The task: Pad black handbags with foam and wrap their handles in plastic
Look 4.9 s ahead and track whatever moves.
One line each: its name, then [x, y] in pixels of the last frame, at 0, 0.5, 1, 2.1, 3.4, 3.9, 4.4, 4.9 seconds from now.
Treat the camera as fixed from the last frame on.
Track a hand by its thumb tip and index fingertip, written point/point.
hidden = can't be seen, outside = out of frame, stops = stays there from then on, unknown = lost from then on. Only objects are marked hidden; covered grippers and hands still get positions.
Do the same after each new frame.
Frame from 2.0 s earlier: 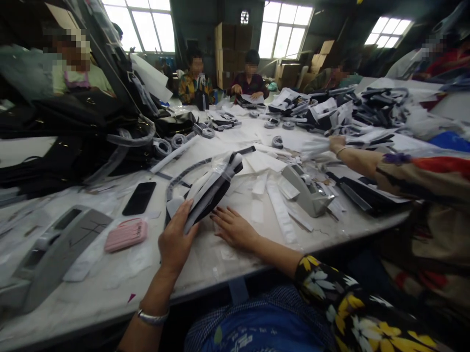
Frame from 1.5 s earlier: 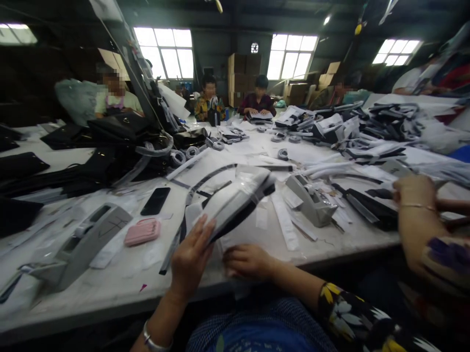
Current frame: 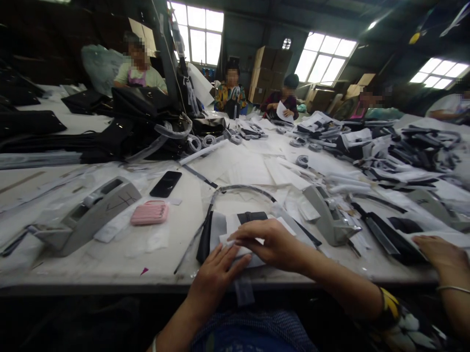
left hand: [233, 265]/[248, 257] [229, 261]/[234, 248] [229, 265]/[239, 246] [230, 263]/[242, 250] stops
right hand: [238, 242]/[231, 242] [251, 281]/[237, 282] [246, 261]/[240, 247] [221, 222]/[221, 227] [241, 241]/[232, 229] [255, 264]/[246, 252] [253, 287]/[242, 284] [258, 315]/[244, 317]

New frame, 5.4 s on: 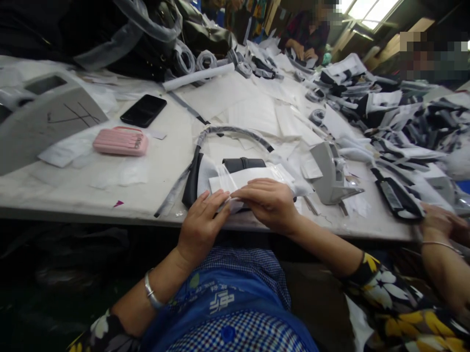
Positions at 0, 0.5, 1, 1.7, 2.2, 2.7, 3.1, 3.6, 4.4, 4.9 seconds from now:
right hand: [244, 197]/[230, 198] [226, 188]/[230, 188] [266, 166]/[266, 162] unknown

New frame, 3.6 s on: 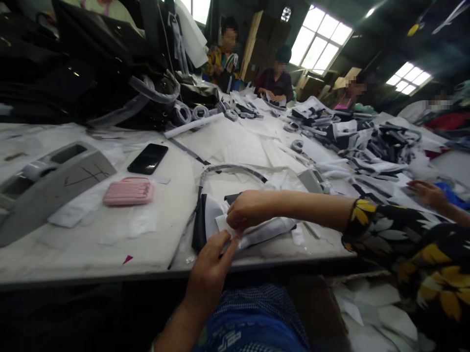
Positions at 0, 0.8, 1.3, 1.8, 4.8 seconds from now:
black handbag padded with white foam: [242, 221] [246, 215] [246, 222] [256, 220] hidden
left hand: [226, 253]/[238, 239] [227, 253]/[239, 239] [227, 252]/[240, 240] [218, 242]/[222, 222] unknown
right hand: [240, 231]/[240, 230] [221, 203]/[220, 195] [219, 217]/[217, 205] [275, 200]/[273, 191] unknown

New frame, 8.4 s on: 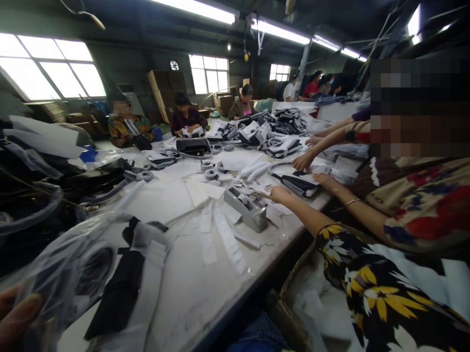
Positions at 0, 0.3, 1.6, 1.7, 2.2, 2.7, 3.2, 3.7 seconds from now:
black handbag padded with white foam: hidden [98, 331] outside outside outside outside outside outside
coiled strap wrapped in plastic: hidden [80, 276] [84, 272] [86, 272] [64, 302] [69, 303] [61, 309] [74, 289]
brown paper strip: [262, 194] [259, 180] [132, 272] [125, 276] [101, 305] [66, 300] [22, 315] [30, 320]
right hand: [267, 196]/[269, 191] [264, 188]/[264, 190] [151, 279]/[155, 276] [133, 285]/[140, 281] [63, 300]/[89, 306] [34, 309]/[100, 301] [59, 325]/[52, 295] [42, 322]/[55, 287]

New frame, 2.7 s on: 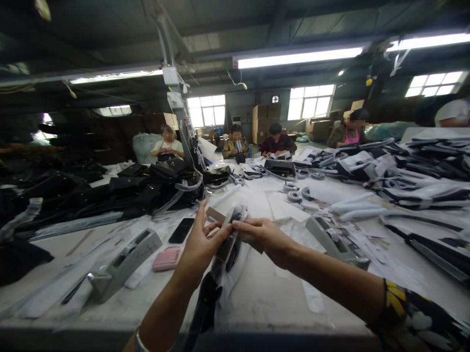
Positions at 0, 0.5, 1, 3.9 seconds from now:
black handbag padded with white foam: [222, 274] [227, 273] [232, 273] hidden
coiled strap wrapped in plastic: [234, 230] [235, 229] [243, 224] hidden
left hand: [231, 223]/[207, 202] [234, 227]/[227, 216] [233, 231]/[233, 224] unknown
right hand: [234, 222]/[243, 238] [244, 233]/[234, 222] [237, 229]/[233, 219] [363, 271]/[364, 278]

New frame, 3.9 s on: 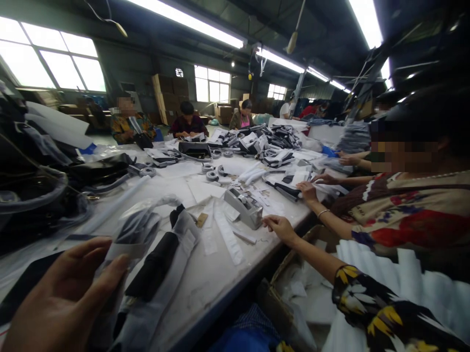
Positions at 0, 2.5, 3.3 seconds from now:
black handbag padded with white foam: hidden [142, 293] [132, 305]

